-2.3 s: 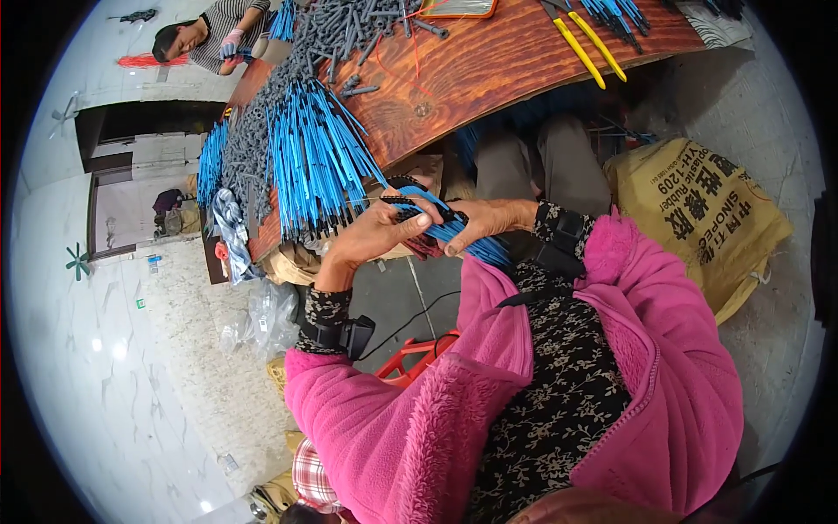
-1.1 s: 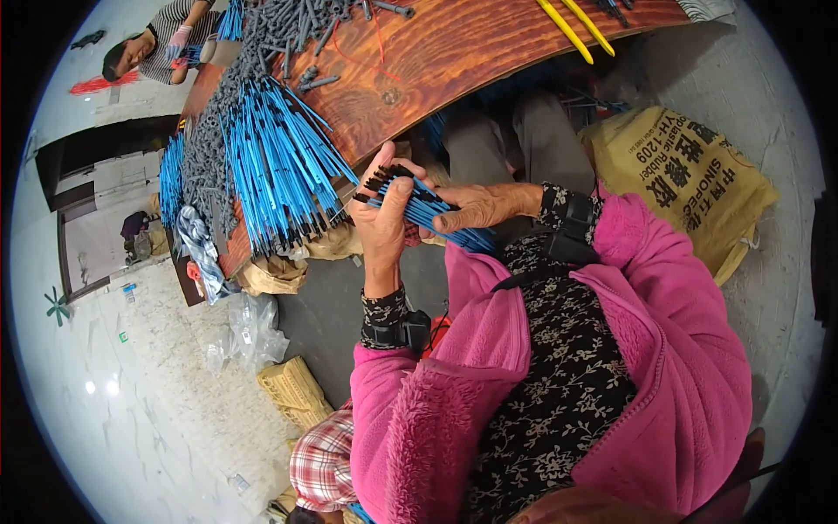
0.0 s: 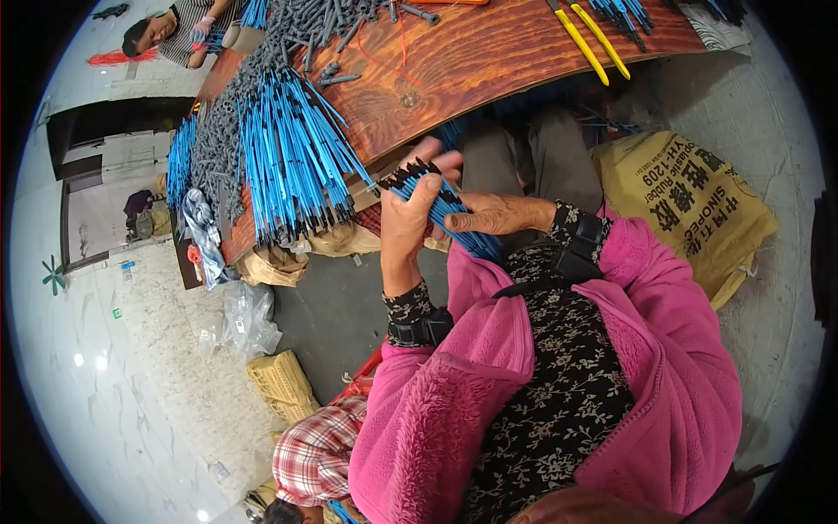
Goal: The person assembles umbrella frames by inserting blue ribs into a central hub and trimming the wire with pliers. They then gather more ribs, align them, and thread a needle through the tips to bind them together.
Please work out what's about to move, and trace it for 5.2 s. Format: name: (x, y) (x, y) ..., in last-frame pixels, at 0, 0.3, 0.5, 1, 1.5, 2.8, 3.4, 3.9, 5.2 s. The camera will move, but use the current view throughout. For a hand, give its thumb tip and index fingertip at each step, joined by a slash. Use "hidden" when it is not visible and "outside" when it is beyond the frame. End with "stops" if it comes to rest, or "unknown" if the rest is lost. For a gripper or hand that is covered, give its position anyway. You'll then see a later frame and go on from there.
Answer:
bundle of blue umbrella ribs with black tips: (446, 212) (449, 212) (446, 210) (447, 206) (436, 216) (502, 302) (498, 306) (485, 301) (494, 294)
left hand: (440, 176)/(418, 143) (447, 179)/(456, 173) (444, 171)/(452, 165) (442, 169)/(450, 160) (425, 187)/(428, 174) (517, 320)/(531, 298) (511, 315)/(525, 295) (505, 314)/(513, 290) (512, 299)/(524, 281)
right hand: (450, 225)/(435, 227) (456, 231)/(440, 221) (462, 203)/(444, 193) (445, 146)/(446, 139) (442, 211)/(430, 170) (493, 264)/(468, 250) (499, 260)/(473, 248) (496, 270)/(473, 259) (486, 237)/(478, 260)

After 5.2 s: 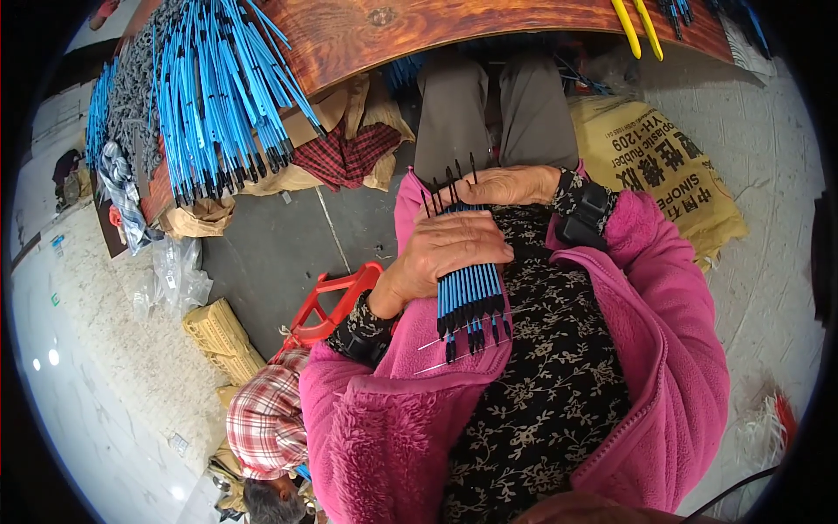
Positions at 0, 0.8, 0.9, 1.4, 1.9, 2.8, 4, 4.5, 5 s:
bundle of blue umbrella ribs with black tips: (463, 262) (461, 257) (461, 257) (456, 256) (452, 251) (450, 246) (447, 202) (420, 191) (424, 196)
left hand: (489, 273)/(506, 255) (486, 272)/(498, 254) (487, 273)/(498, 254) (483, 282)/(494, 258) (478, 274)/(485, 257) (472, 265)/(481, 253) (468, 243)/(478, 223) (445, 228)/(452, 208) (449, 229)/(455, 211)
right hand: (455, 193)/(439, 216) (435, 193)/(436, 205) (437, 191)/(437, 202) (434, 188)/(430, 200) (427, 189)/(422, 210) (472, 113)/(460, 128) outside outside outside

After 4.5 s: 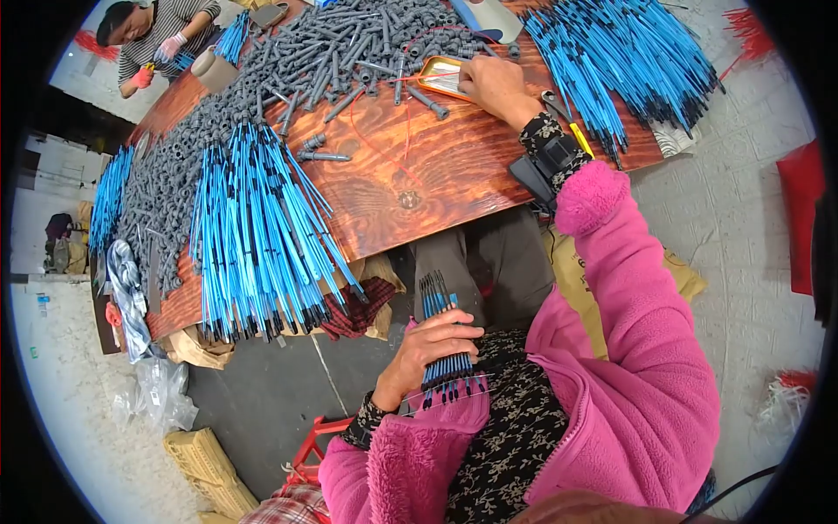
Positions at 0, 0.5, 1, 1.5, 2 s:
bundle of blue umbrella ribs with black tips: (444, 341) (447, 344) (469, 370) (476, 376) (476, 376)
left hand: (467, 366)/(470, 351) (470, 366)/(474, 352) (486, 387)/(492, 371) (492, 389)/(496, 378) (492, 389)/(496, 378)
right hand: (463, 82)/(468, 79) (472, 76)/(476, 73) (487, 248)/(475, 245) (495, 291)/(480, 290) (495, 292)/(480, 291)

